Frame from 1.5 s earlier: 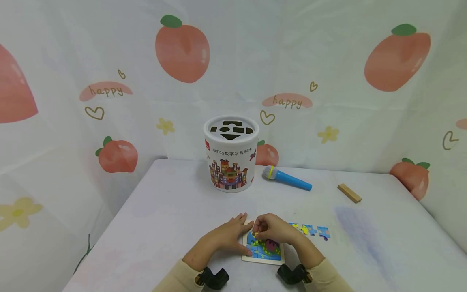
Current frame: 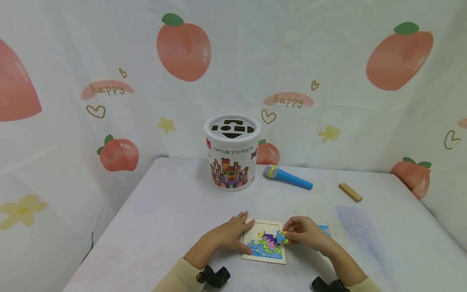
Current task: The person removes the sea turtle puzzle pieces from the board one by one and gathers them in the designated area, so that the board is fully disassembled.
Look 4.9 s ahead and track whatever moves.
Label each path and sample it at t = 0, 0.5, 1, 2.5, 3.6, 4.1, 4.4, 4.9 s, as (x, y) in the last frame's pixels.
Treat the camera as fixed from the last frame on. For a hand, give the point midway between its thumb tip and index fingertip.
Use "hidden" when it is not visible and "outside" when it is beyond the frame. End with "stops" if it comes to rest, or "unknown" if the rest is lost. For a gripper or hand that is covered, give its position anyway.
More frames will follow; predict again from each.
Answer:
blue and yellow edge puzzle piece: (282, 238) (294, 239) (296, 241) stops
right hand: (282, 235) (294, 237) (297, 240) (299, 248) (298, 246) (289, 238) (276, 234) (261, 237)

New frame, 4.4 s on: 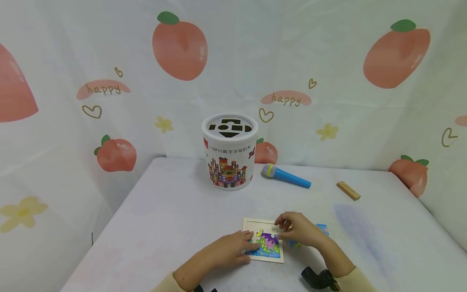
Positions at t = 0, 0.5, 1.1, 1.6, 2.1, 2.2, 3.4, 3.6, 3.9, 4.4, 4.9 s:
yellow, green and purple center puzzle piece: (262, 239) (262, 239) (261, 239) (260, 238) (260, 237) (262, 235) (286, 237) (289, 236) (293, 235) (300, 238) (307, 239)
right hand: (274, 234) (259, 236) (258, 238) (258, 237) (257, 234) (259, 232) (282, 233) (286, 232) (290, 231) (298, 234) (305, 235)

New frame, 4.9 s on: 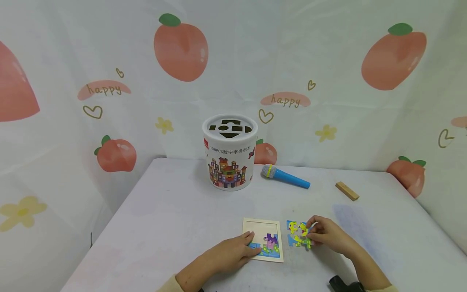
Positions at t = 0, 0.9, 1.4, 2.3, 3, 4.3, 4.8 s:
right hand: (304, 235) (307, 238) (309, 240) (311, 240) (310, 245) (296, 235) (282, 232)

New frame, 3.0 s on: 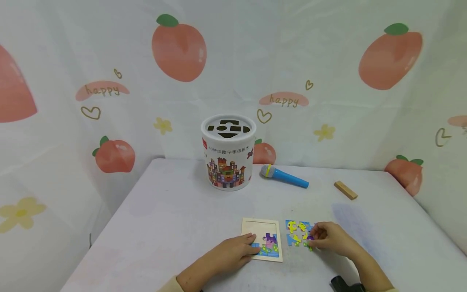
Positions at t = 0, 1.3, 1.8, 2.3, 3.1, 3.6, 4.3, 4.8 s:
left hand: (256, 259) (259, 258) (263, 260) stops
right hand: (309, 244) (295, 234) (281, 232) (273, 233) (268, 240) (269, 240) (269, 239) (271, 237)

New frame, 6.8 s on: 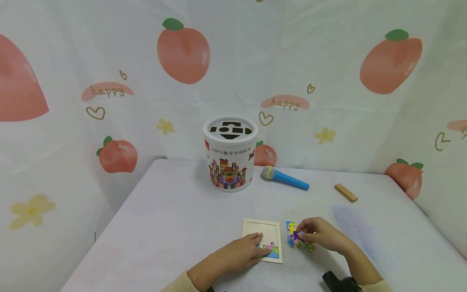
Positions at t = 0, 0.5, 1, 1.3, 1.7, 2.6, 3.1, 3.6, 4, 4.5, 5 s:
purple and pink edge puzzle piece: (297, 238) (306, 239) (312, 240) (315, 239) (320, 241) (324, 244) stops
right hand: (295, 238) (304, 240) (311, 240) (315, 241) (320, 243) (325, 244) (327, 245) (327, 249) (326, 248) (324, 242) (307, 237)

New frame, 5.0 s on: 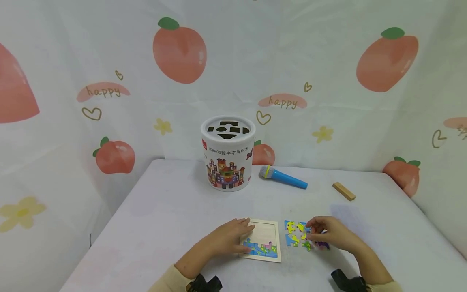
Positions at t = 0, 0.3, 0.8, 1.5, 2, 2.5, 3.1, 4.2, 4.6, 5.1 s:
blue corner puzzle piece: (250, 247) (250, 247) (250, 247) (250, 247) (250, 247) (250, 247) (249, 247) (253, 246) (258, 246) (271, 247)
right hand: (306, 236) (295, 236) (279, 237) (256, 239) (247, 245) (246, 246) (247, 244) (250, 241) (256, 241) (268, 243)

